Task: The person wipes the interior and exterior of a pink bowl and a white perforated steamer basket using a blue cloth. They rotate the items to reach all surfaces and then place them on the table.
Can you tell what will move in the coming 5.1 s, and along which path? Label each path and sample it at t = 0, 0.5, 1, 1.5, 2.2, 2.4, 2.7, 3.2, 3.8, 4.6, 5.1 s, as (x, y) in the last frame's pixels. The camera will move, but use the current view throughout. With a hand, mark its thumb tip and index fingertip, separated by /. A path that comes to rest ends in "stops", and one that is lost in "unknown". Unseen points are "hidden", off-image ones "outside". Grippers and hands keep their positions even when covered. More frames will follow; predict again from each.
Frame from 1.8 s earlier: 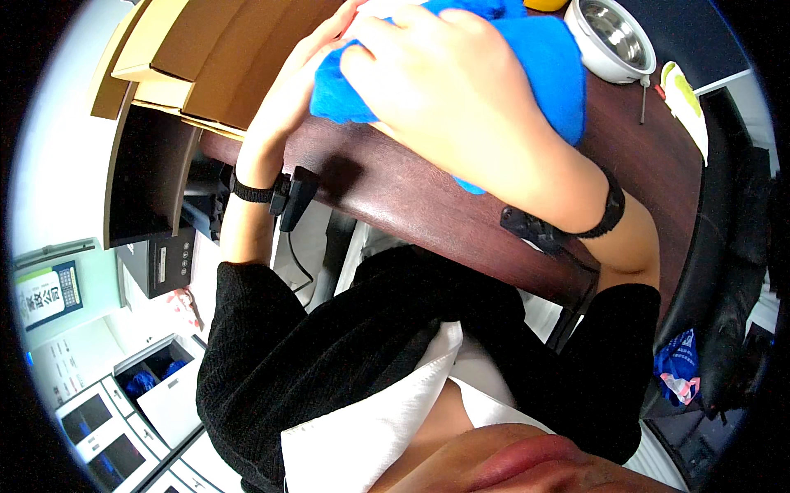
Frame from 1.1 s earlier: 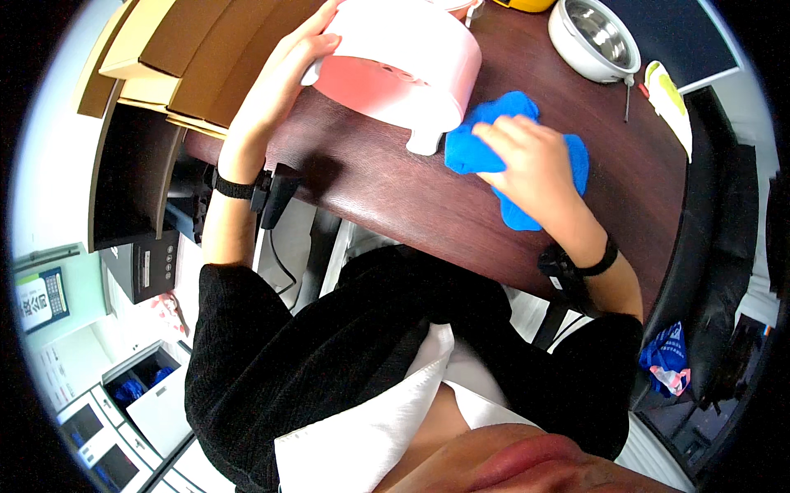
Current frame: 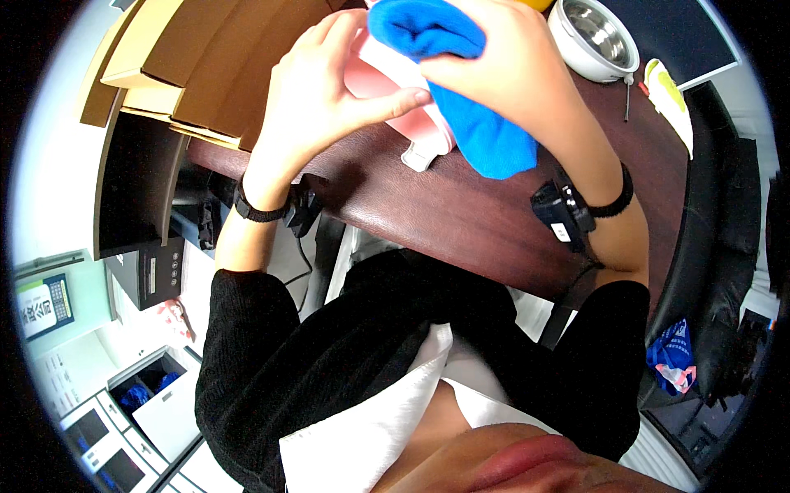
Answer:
pink perforated steamer basket: (397, 84) (383, 63) (376, 57) (389, 48) (492, 104) (490, 112) (522, 122) (560, 130) (563, 114) stops
blue cloth: (469, 99) (448, 99) (436, 104) (503, 116) (589, 155) (564, 135) (572, 146) (607, 161) (571, 162) (579, 139) (574, 129)
left hand: (414, 89)/(382, 19) (343, 35)/(334, 7) (293, 13)/(313, 10) (327, 20)/(329, 15) (500, 19)/(483, 6) (537, 38)/(494, 4) (588, 63)/(535, 44) (584, 83)/(581, 63) (612, 88)/(593, 53) (597, 107)/(586, 64) (597, 95)/(585, 58)
right hand: (423, 62)/(421, 11) (434, 131)/(443, 86) (430, 137)/(423, 102) (507, 99)/(505, 77) (594, 142)/(610, 101) (530, 144)/(537, 110) (531, 150)/(536, 116) (566, 106)/(571, 87) (525, 132)/(527, 117) (536, 138)/(533, 120) (538, 160)/(530, 132)

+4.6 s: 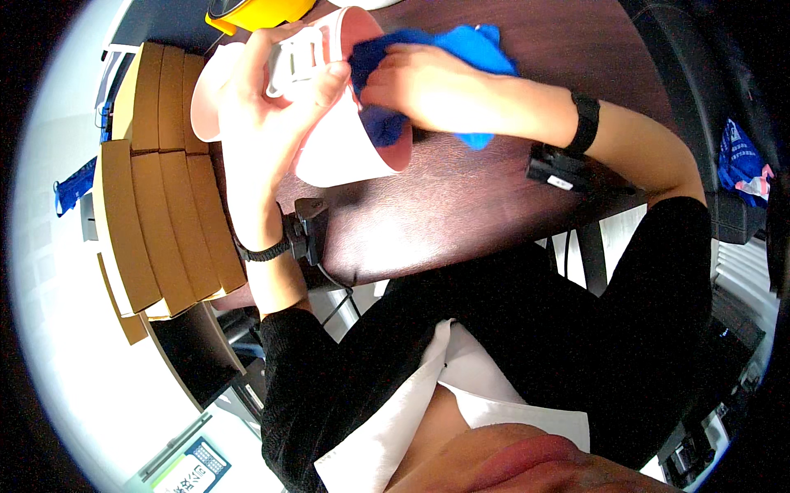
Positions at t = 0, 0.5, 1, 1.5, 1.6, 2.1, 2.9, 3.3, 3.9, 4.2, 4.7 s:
pink perforated steamer basket: (346, 108) (345, 103) (330, 108) (341, 106) (336, 106) (331, 101) (330, 115) (331, 110) (347, 113) (347, 116) (349, 104)
blue cloth: (432, 68) (423, 62) (427, 125) (444, 157) (448, 154) (431, 30) (404, 104) (394, 128) (436, 41) (429, 16) (439, 104)
left hand: (346, 65)/(306, 41) (339, 52)/(306, 34) (327, 43)/(305, 21) (335, 55)/(314, 21) (342, 60)/(307, 40) (315, 53)/(292, 38) (336, 59)/(309, 38) (323, 58)/(296, 48) (350, 58)/(316, 51) (345, 62)/(313, 47) (351, 52)/(317, 45)
right hand: (391, 111)/(373, 100) (415, 124)/(387, 107) (362, 54)/(352, 76) (400, 163)/(392, 145) (419, 147)/(390, 125) outside (366, 32)/(347, 41) (370, 154)/(353, 134) (409, 93)/(386, 88) (389, 80)/(369, 69) (407, 159)/(376, 142)

